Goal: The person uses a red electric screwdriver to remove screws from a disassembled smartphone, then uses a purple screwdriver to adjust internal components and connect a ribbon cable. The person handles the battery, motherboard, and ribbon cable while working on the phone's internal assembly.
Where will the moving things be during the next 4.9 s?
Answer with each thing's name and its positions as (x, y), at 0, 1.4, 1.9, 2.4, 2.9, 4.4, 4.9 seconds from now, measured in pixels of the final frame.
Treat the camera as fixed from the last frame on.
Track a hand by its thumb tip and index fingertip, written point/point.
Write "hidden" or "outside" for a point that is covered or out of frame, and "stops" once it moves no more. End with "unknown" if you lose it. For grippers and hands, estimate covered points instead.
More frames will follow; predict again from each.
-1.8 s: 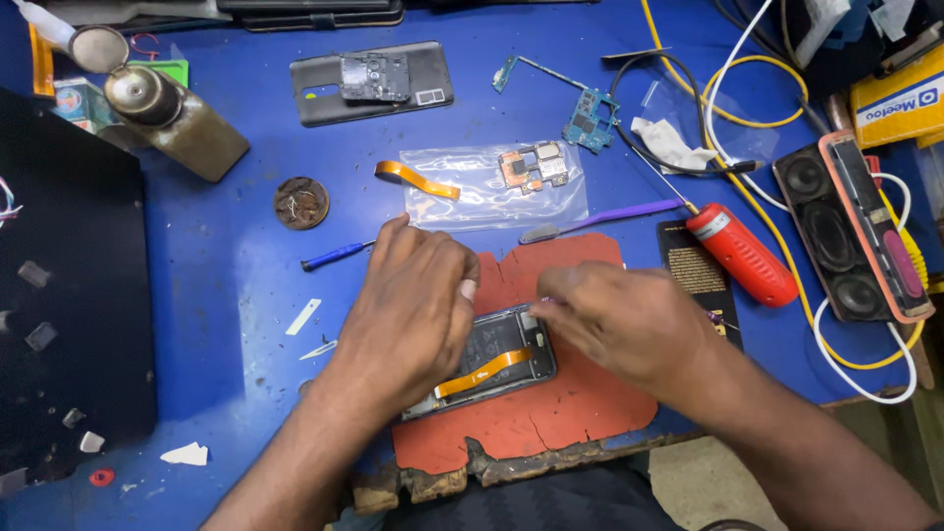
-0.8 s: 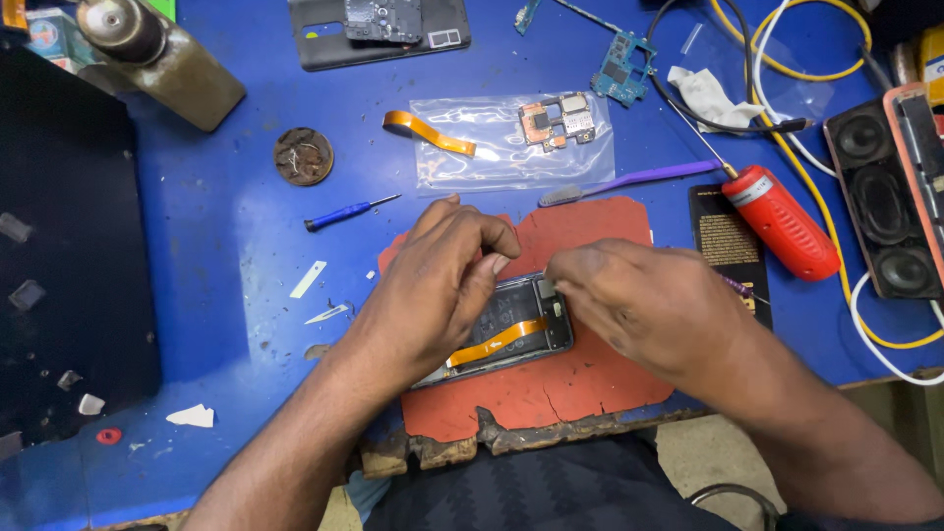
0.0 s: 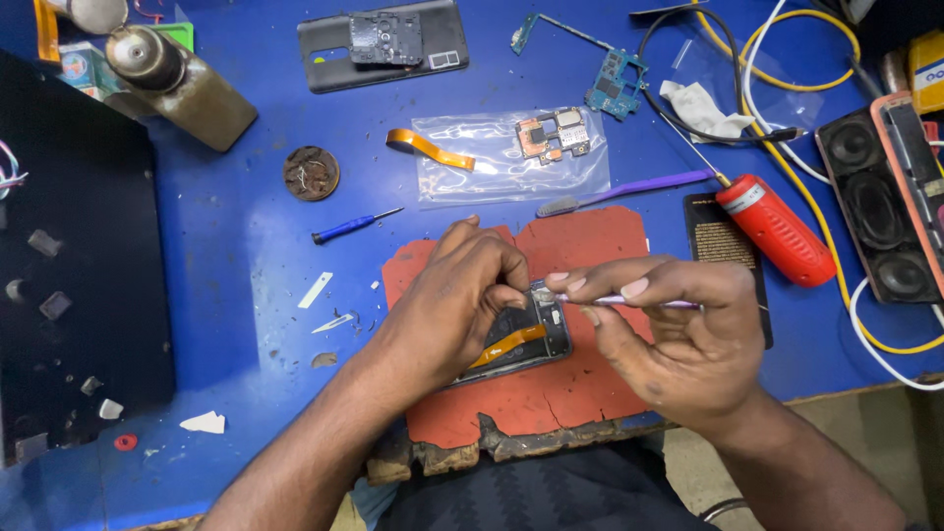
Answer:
purple craft knife: (619, 301) (629, 294) (618, 327) (579, 327) (568, 328) (662, 289) (620, 302)
left hand: (531, 295)/(511, 283) (514, 345)/(514, 273) (500, 351)/(506, 286) (499, 349)/(504, 287) (501, 349)/(503, 289) (481, 292)/(499, 259) (229, 273)/(259, 267)
right hand: (596, 316)/(643, 281) (609, 308)/(661, 266) (596, 339)/(616, 310) (586, 353)/(595, 323) (584, 351)/(597, 327) (641, 292)/(667, 275) (623, 307)/(627, 304)

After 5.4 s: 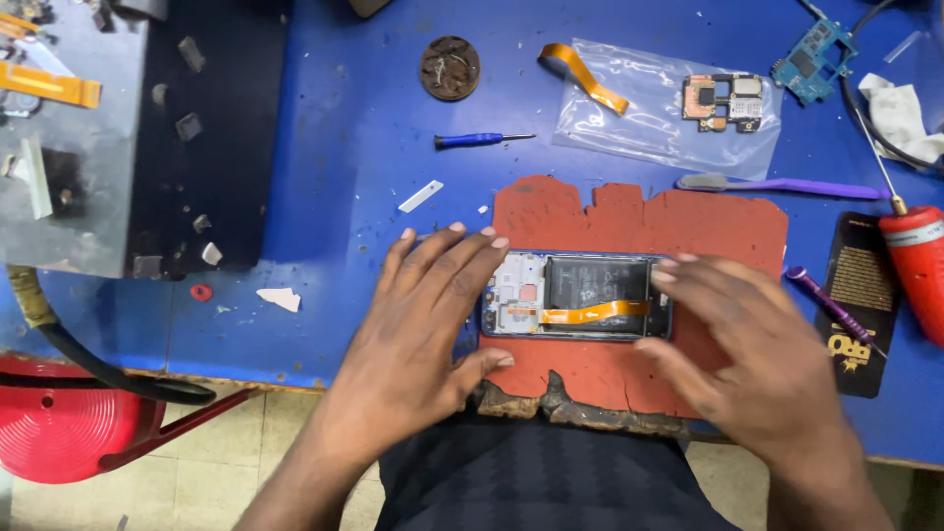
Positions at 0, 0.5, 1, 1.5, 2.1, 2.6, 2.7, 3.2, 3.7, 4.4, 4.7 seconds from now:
opened smartphone with orange ribbon cable: (575, 295) (586, 294) (607, 293) stops
black motherboard cover plate: outside outside outside outside outside outside (652, 16) (625, 85) stops
phone motherboard with copper and silver shields: (723, 102) (723, 102) (723, 102) (723, 102) (723, 102) (723, 102) (723, 102) (723, 102) (726, 117) (571, 306) (548, 281)
left hand: (502, 357)/(494, 244) (511, 341)/(509, 238) (531, 330)/(542, 235) (521, 328)/(534, 235) (502, 296)/(510, 219) (495, 291)/(503, 217) (497, 292)/(505, 217) (500, 295)/(509, 227) (500, 298)/(508, 227) (546, 324)/(560, 244) (534, 303)/(532, 247)
right hand: (642, 341)/(671, 279) (594, 349)/(606, 241) (616, 356)/(642, 254) (794, 151)/(810, 108) outside outside (649, 43)/outside (740, 77)/(751, 10) (725, 142)/(742, 49) (606, 295)/(576, 303) (596, 274)/(577, 238)

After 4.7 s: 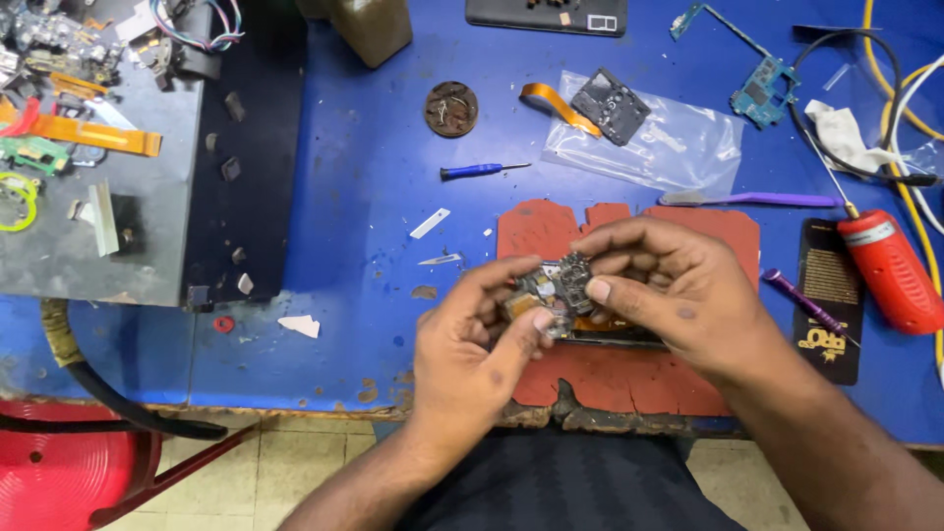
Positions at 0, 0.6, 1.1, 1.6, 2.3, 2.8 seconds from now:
opened smartphone with orange ribbon cable: (608, 327) (608, 327) (608, 327) (599, 320) (587, 310) (580, 308)
phone motherboard with copper and silver shields: (550, 292) (561, 325) (552, 312) (552, 309) (477, 292) (518, 294)
left hand: (547, 315)/(539, 263) (558, 388)/(563, 268) (550, 374)/(536, 262) (550, 371)/(543, 267) (493, 342)/(452, 241) (521, 340)/(514, 238)
right hand: (600, 284)/(578, 251) (599, 292)/(593, 256) (621, 292)/(609, 266) (586, 320)/(590, 265) (612, 340)/(548, 324) (613, 342)/(581, 330)

